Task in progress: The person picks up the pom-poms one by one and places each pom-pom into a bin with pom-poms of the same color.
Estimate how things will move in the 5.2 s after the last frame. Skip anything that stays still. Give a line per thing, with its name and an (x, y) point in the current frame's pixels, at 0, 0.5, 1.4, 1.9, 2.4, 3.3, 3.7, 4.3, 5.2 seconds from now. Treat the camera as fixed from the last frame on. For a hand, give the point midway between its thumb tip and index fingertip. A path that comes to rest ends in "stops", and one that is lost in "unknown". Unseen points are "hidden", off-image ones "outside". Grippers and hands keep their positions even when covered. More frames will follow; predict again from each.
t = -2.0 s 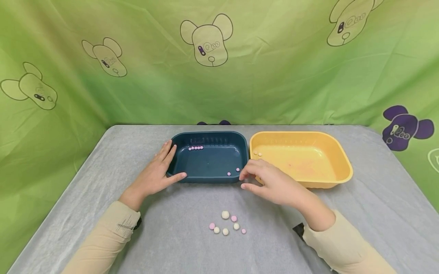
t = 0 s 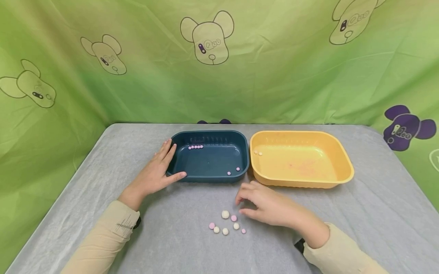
pink pom-pom: (234, 218) (234, 218) (233, 218) (233, 218) (233, 218) (235, 215) (235, 213) (236, 208) (238, 201)
right hand: (251, 210) (247, 217) (246, 219) (246, 221) (246, 220) (247, 218) (247, 216) (248, 211) (250, 204)

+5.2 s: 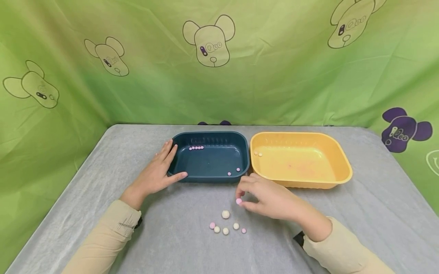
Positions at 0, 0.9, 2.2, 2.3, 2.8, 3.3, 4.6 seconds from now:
pink pom-pom: (239, 201) (240, 194) (241, 182) (241, 182) (241, 175) (239, 171) (236, 155)
right hand: (251, 203) (252, 197) (253, 184) (252, 184) (251, 178) (250, 173) (247, 157)

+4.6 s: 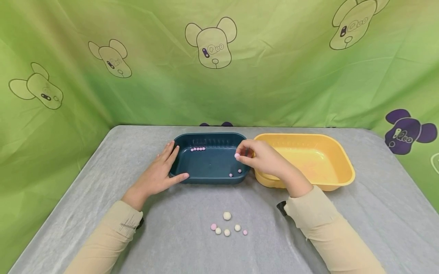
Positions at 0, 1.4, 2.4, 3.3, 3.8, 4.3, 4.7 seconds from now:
right hand: (248, 158) (251, 154) (253, 171) (256, 192) (257, 202) (256, 206) (253, 215)

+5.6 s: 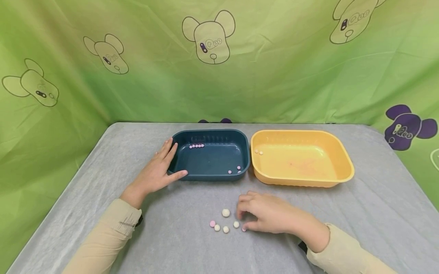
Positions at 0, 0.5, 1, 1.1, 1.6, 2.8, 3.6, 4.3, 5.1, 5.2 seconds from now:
small pink pom-pom: (244, 229) (244, 229) (243, 229) (243, 229) (243, 229) (244, 224) (243, 218) (243, 211) (243, 195) (242, 192)
right hand: (253, 226) (254, 229) (254, 232) (255, 232) (256, 232) (256, 226) (257, 219) (257, 212) (257, 196) (256, 193)

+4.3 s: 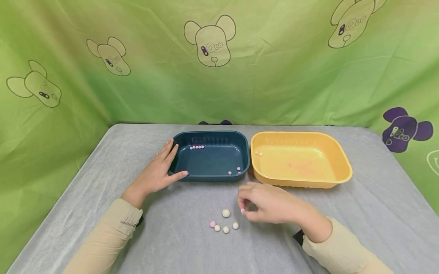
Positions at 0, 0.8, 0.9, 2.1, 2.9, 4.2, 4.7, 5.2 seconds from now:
small pink pom-pom: (243, 211) (243, 195) (242, 193) (236, 172) (231, 163) hidden hidden hidden
right hand: (256, 212) (256, 197) (256, 194) (249, 174) (243, 165) (243, 156) (244, 156) (241, 163)

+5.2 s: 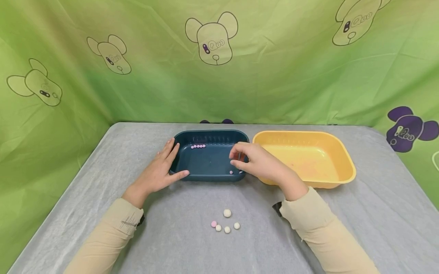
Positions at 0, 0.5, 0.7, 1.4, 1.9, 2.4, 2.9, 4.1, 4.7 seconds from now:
right hand: (243, 162) (239, 176) (237, 182) (232, 196) (230, 203) (227, 212) (224, 222) (224, 227) (226, 223)

